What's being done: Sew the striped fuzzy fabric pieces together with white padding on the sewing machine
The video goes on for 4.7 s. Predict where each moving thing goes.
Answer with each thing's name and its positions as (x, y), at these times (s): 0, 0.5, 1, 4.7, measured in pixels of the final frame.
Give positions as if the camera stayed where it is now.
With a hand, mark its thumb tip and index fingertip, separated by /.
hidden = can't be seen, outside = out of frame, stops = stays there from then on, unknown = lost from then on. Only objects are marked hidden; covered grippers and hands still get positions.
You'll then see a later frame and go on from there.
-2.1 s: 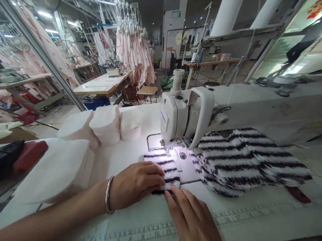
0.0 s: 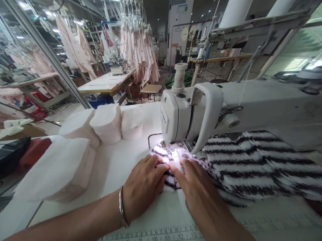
left hand: (165, 174)/(173, 170) (168, 183)/(169, 183) (172, 184)/(174, 184) (14, 208)/(31, 190)
right hand: (185, 174)/(170, 164) (218, 212)/(188, 182) (193, 196)/(173, 177) unknown

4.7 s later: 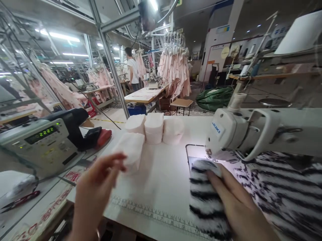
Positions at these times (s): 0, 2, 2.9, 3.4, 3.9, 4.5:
black-and-white striped fuzzy fabric piece: hidden (218, 207) (201, 197) (205, 201) (214, 208) (207, 189)
left hand: (127, 161)/(127, 156) (216, 192)/(215, 196) (200, 175)/(195, 169) (201, 175)/(199, 175) (209, 189)/(221, 185) (197, 185)/(213, 176)

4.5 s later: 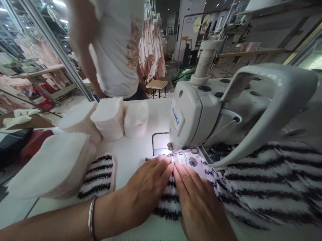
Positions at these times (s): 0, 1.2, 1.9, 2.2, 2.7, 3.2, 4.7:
black-and-white striped fuzzy fabric piece: (168, 189) (166, 177) (161, 158) (161, 160) (161, 162) (160, 162) (158, 165)
left hand: (159, 185)/(176, 171) (162, 198)/(171, 203) (153, 177)/(167, 175) (165, 175)/(172, 172) (166, 176)/(171, 174) (159, 182)/(171, 171) (142, 157)/(138, 152)
right hand: (191, 191)/(175, 170) (187, 233)/(172, 201) (199, 190)/(173, 170) (195, 189)/(174, 167) (199, 193)/(173, 170) (197, 184)/(175, 168) (203, 187)/(175, 168)

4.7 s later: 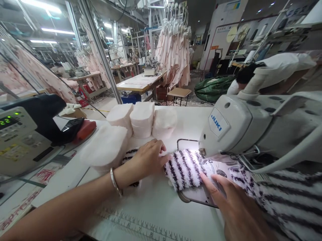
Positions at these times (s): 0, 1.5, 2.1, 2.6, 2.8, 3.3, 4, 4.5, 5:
black-and-white striped fuzzy fabric piece: (184, 169) (195, 176) (194, 176) (193, 173) (195, 171) (192, 173) (195, 177) (194, 177) (187, 155)
left hand: (170, 158)/(165, 153) (193, 182)/(202, 182) (195, 198)/(197, 195) (187, 192)/(189, 196) (186, 187)/(193, 190) (189, 198)/(198, 196) (198, 208)/(211, 202) (198, 211)/(210, 203) (194, 179)/(203, 175)
right hand: (234, 203)/(203, 176) (226, 203)/(203, 178) outside/(215, 203) outside/(215, 204) outside/(212, 203) (218, 222)/(197, 197) outside/(218, 208) (231, 238)/(208, 200) (227, 197)/(204, 173)

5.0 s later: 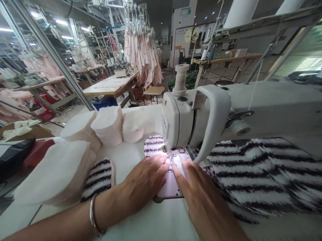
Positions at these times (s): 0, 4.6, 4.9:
black-and-white striped fuzzy fabric piece: (156, 154) (95, 177) (95, 177)
white padding piece: hidden (158, 228) (108, 220)
left hand: (163, 176)/(171, 169) (160, 202)/(145, 199) (84, 182)/(84, 181)

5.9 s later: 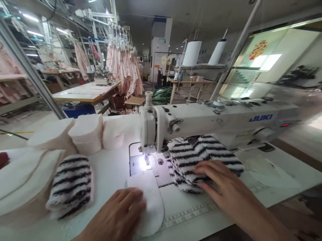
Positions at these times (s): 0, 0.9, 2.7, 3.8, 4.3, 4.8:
black-and-white striped fuzzy fabric piece: (190, 167) (149, 206) (147, 201) (141, 198) (138, 224) (134, 229)
left hand: (137, 214)/(150, 209) (147, 195)/(148, 199) (144, 175)/(147, 167) (143, 179)/(137, 171) (122, 212)/(132, 204) (119, 218)/(130, 210)
right hand: (199, 176)/(195, 175) (166, 211)/(160, 199) (169, 205)/(158, 188) (157, 188)/(157, 184) (163, 214)/(151, 208) (159, 225)/(144, 223)

